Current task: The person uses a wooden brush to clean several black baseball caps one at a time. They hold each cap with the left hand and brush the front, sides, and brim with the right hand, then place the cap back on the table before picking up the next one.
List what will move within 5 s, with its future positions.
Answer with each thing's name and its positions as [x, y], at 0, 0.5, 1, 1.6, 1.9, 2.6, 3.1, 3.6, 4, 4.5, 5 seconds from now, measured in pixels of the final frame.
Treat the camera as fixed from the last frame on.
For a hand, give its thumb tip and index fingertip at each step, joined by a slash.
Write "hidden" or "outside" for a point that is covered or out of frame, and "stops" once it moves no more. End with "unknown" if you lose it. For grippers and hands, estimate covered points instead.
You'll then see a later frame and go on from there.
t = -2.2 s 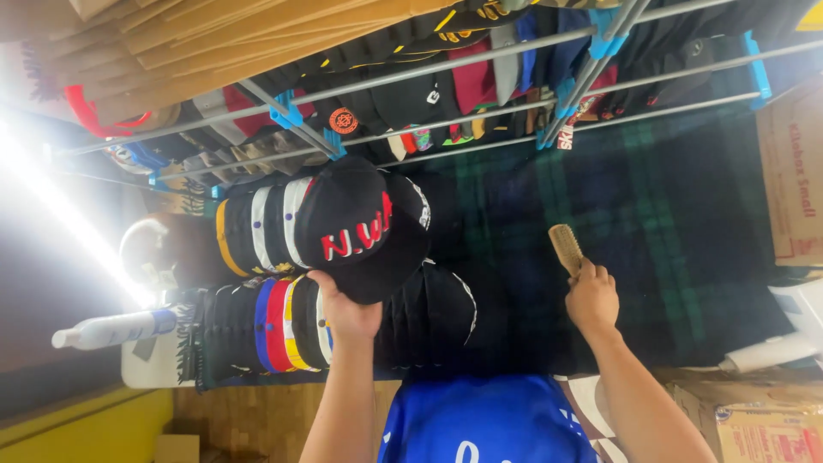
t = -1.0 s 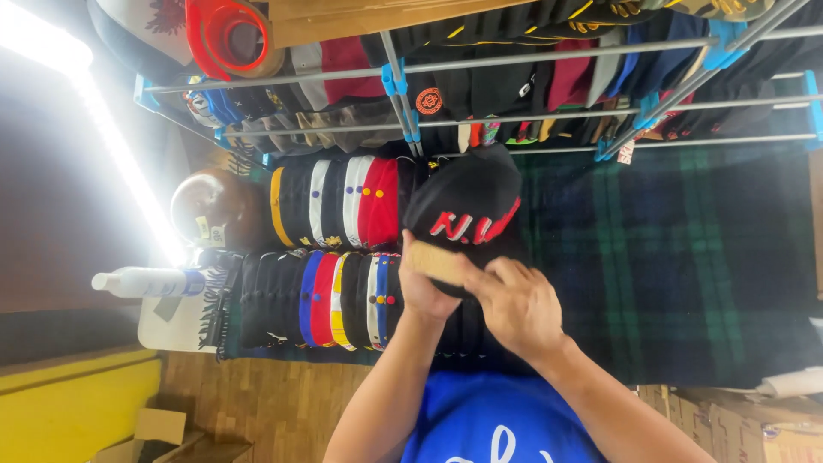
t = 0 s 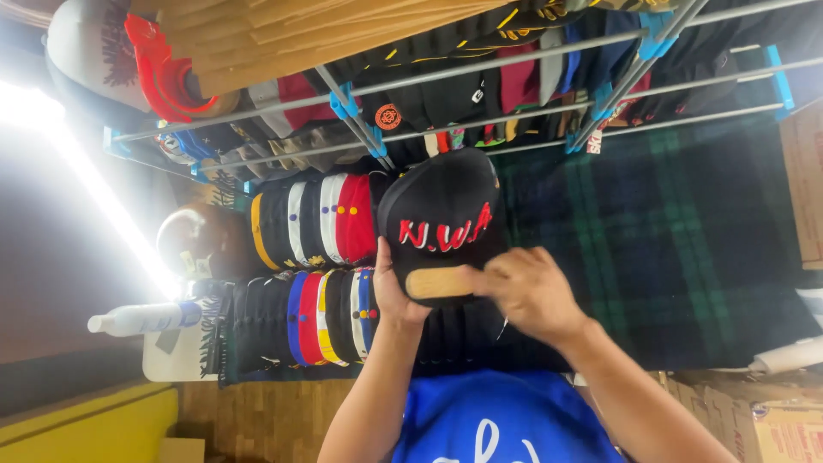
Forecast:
black cap with red N.W.A lettering: [445, 226] [452, 237] [453, 247] [461, 253] [457, 247] [464, 257] [512, 216] [525, 275] [520, 264] [469, 239] [514, 240]
wooden brush: [450, 282] [512, 254] [536, 242] [517, 204] [537, 177] [525, 212] [511, 236] [558, 231] [589, 175] [598, 178] [590, 215]
left hand: [383, 236]/[424, 221] [397, 248]/[429, 233] [394, 253]/[425, 237] [419, 263]/[421, 239] [408, 258]/[410, 232] [415, 259]/[420, 237] [488, 276]/[479, 260] [479, 299]/[474, 287] [469, 295]/[464, 287] [410, 244]/[427, 230] [444, 258]/[409, 229]
right hand: [481, 285]/[487, 286] [533, 264]/[525, 255] [557, 253]/[554, 250] [539, 221]/[531, 208] [560, 202]/[553, 180] [548, 223]/[535, 212] [561, 228]/[545, 218] [582, 216]/[575, 227] [595, 190]/[585, 193] [626, 196]/[630, 166] [570, 234]/[564, 225]

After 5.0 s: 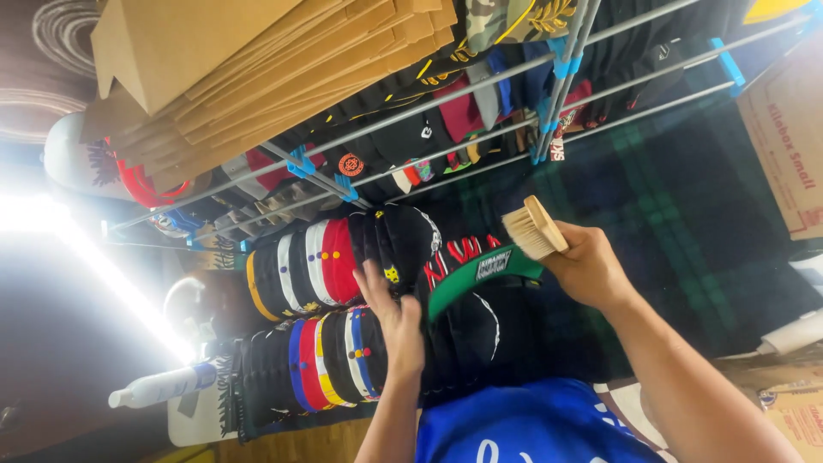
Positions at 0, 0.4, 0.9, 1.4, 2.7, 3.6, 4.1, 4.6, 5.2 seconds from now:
black cap with red N.W.A lettering: [478, 264] [490, 277] [473, 266] [463, 264] [482, 261] [568, 246] [561, 261] [566, 261] [565, 255]
wooden brush: [540, 230] [523, 201] [507, 230] [515, 236] [593, 256] stops
nested bunch of black caps with white lettering: [469, 334] [469, 334] [469, 334] [469, 334] [469, 334] [460, 331] [448, 335] [431, 340] [430, 334]
left hand: [406, 295]/[376, 270] [466, 314]/[467, 298] [458, 300]/[452, 268] [448, 301]/[437, 269] [483, 317]/[517, 302] [499, 360]/[484, 339] [484, 355]/[469, 342] [473, 355]/[458, 341] [492, 345]/[454, 322]
right hand: [530, 250]/[524, 241] [529, 229]/[525, 217] [521, 260]/[526, 259] [527, 267]/[533, 273] [541, 289]/[536, 272] [608, 278]/[610, 251] [601, 289]/[600, 260] [604, 291]/[601, 258] [605, 283]/[599, 252]

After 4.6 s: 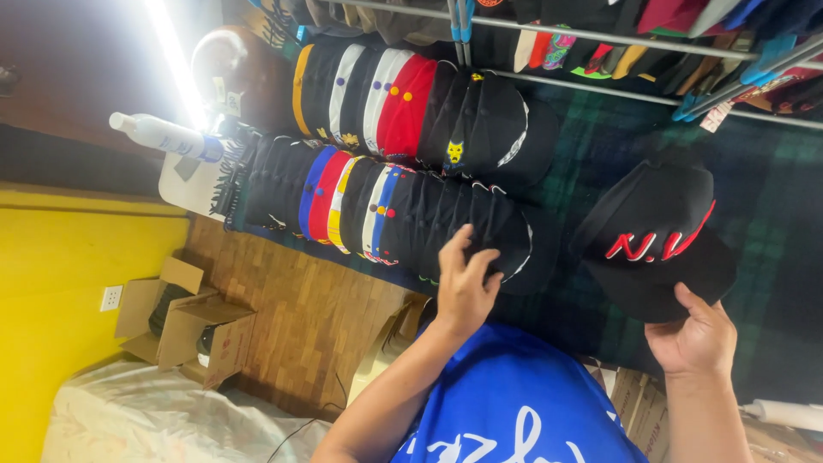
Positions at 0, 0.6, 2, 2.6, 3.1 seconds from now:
black cap with red N.W.A lettering: [656, 238] [659, 232] [470, 262] hidden hidden
nested bunch of black caps with white lettering: [495, 239] [504, 231] [387, 169] [532, 258] [521, 252]
left hand: [496, 273]/[495, 253] [520, 274]/[500, 234] [357, 199]/[306, 142] [501, 276]/[474, 211] [505, 274]/[472, 214]
right hand: [677, 288]/[696, 255] [683, 281]/[699, 248] [499, 260]/[511, 252] [670, 286]/[646, 272] [548, 270]/[567, 255]

